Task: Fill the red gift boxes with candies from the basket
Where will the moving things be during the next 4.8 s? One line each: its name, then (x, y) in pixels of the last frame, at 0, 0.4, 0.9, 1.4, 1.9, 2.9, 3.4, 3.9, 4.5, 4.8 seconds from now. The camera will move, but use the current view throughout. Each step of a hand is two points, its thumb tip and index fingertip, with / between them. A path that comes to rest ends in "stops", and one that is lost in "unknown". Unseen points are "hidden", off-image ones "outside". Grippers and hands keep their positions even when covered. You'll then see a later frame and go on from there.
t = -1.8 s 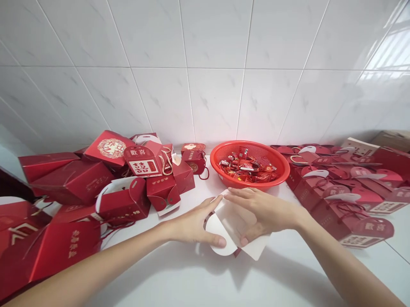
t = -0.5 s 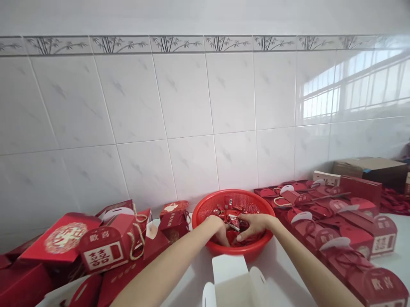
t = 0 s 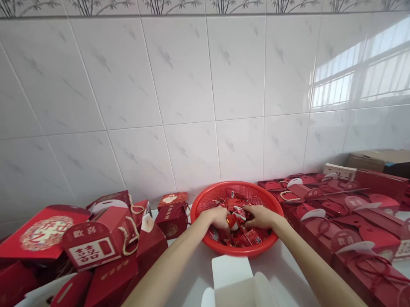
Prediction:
left hand: (228, 240)/(230, 229) (230, 215)/(231, 208) (230, 201)/(231, 198) (241, 247)/(235, 226) (234, 229)/(237, 227) (236, 206)/(240, 206) (248, 247)/(246, 243) (246, 247)/(249, 244) (236, 204)/(233, 206) (242, 200)/(237, 206)
right hand: (246, 226)/(241, 212) (244, 222)/(244, 217) (244, 216)/(245, 215) (244, 210)/(245, 212) (243, 207)/(243, 210) (247, 201)/(247, 203) (247, 203)/(247, 204) (247, 202)/(245, 203) (244, 200)/(243, 201) (240, 205)/(238, 205)

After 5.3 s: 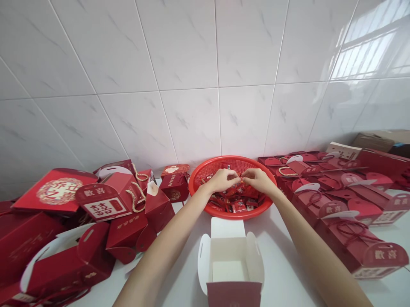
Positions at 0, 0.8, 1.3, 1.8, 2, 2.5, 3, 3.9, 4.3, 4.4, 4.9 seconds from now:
handful of red wrapped candies: hidden (242, 180) (235, 180) (239, 174) (250, 170) (256, 171) (262, 163) (258, 174) (255, 180) stops
left hand: (240, 180)/(240, 183) (240, 191)/(240, 182) (238, 163)/(236, 174) (238, 173)/(241, 168) (236, 199)/(241, 192) (236, 212)/(237, 209) (243, 184)/(239, 183) (238, 191)/(237, 176) (236, 183)/(233, 172) (236, 181)/(234, 167) (232, 187)/(229, 173)
right hand: (244, 180)/(241, 181) (239, 173)/(241, 178) (237, 179)/(237, 176) (242, 173)/(247, 175) (251, 164)/(257, 168) (250, 161)/(252, 168) (256, 155)/(257, 160) (245, 166)/(248, 168) (243, 171)/(244, 173) (241, 173)/(242, 173) (249, 165)/(251, 168)

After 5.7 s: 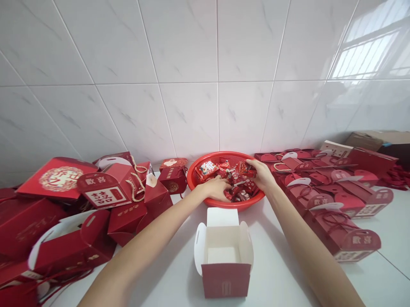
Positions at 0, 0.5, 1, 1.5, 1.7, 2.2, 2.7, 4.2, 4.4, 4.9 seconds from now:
handful of red wrapped candies: (251, 172) (251, 172) (250, 171) (249, 172) (248, 171) (247, 171) (247, 170) (225, 172) (220, 175) (221, 230)
left hand: (229, 202)/(232, 192) (227, 196)/(229, 191) (228, 165)/(223, 168) (224, 167)/(218, 169) (220, 173)/(226, 162) (219, 169)/(226, 162) (222, 188)/(225, 186) (223, 179)/(220, 163) (218, 184)/(217, 164) (207, 240)/(227, 212)
right hand: (245, 160)/(247, 161) (245, 160)/(247, 162) (243, 161)/(245, 163) (242, 160)/(244, 162) (243, 160)/(244, 162) (241, 161)/(241, 163) (243, 161)/(241, 162) (234, 182)/(234, 167) (234, 182)/(231, 169) (241, 214)/(219, 210)

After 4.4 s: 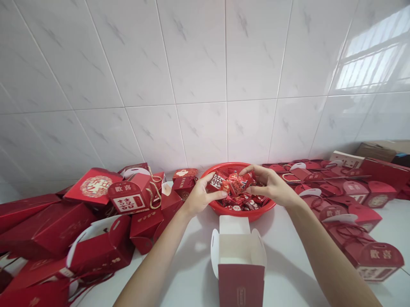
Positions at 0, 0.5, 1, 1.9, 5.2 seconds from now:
red gift box with white interior: (239, 263) (239, 263) (242, 274) (246, 276) hidden
handful of red wrapped candies: (233, 183) (236, 232) (232, 274) hidden hidden
left hand: (230, 192)/(229, 174) (223, 243)/(240, 219) (220, 252)/(226, 242) (224, 290)/(233, 281) unknown
right hand: (245, 190)/(242, 178) (253, 219)/(233, 215) (232, 235)/(219, 236) (259, 267)/(264, 249) unknown

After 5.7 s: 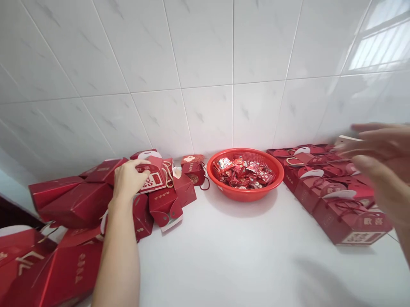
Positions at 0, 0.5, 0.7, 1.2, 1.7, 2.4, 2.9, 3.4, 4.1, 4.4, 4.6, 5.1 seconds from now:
red gift box with rope handles: (152, 173) (230, 187) (238, 206) (256, 262) (258, 236) (250, 241) (251, 242) (247, 227) stops
left hand: (148, 169)/(150, 165) (238, 204)/(246, 210) (251, 224)/(257, 233) (267, 236)/(267, 246) (278, 272)/(263, 258) (249, 257)/(232, 227) (253, 274)/(240, 207) (245, 247)/(239, 200) (240, 195)/(245, 179) (240, 191)/(246, 180) (242, 188)/(247, 181) (251, 162)/(244, 165)
right hand: (340, 155)/(354, 133) (243, 189)/(238, 180) (247, 189)/(247, 182) (251, 218)/(250, 210) (279, 237)/(269, 226) (277, 240)/(267, 227) (276, 245)/(263, 219) (269, 228)/(257, 207) (249, 167)/(247, 165) (248, 167)/(246, 167) (248, 166)/(247, 166) (248, 157)/(246, 161)

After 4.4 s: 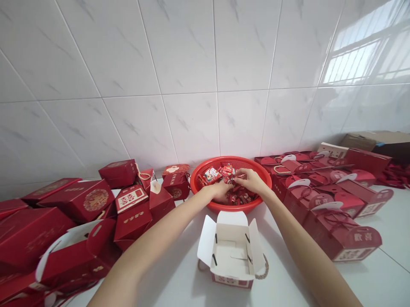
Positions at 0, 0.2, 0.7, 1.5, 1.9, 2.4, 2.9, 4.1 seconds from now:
handful of red wrapped candies: hidden hidden (236, 177) (231, 173) (231, 172) (237, 176) (251, 171) (247, 173)
left hand: (228, 207)/(234, 193) (229, 203)/(235, 195) (237, 176)/(230, 178) (229, 174)/(229, 164) (225, 175)/(230, 173) (232, 182)/(235, 184) (231, 206)/(236, 199) (231, 179)/(230, 175)
right hand: (235, 180)/(233, 179) (235, 178)/(234, 179) (234, 170)/(232, 174) (231, 178)/(233, 181) (233, 174)/(239, 177) (233, 174)/(236, 180) (242, 169)/(243, 170) (242, 167)/(243, 168)

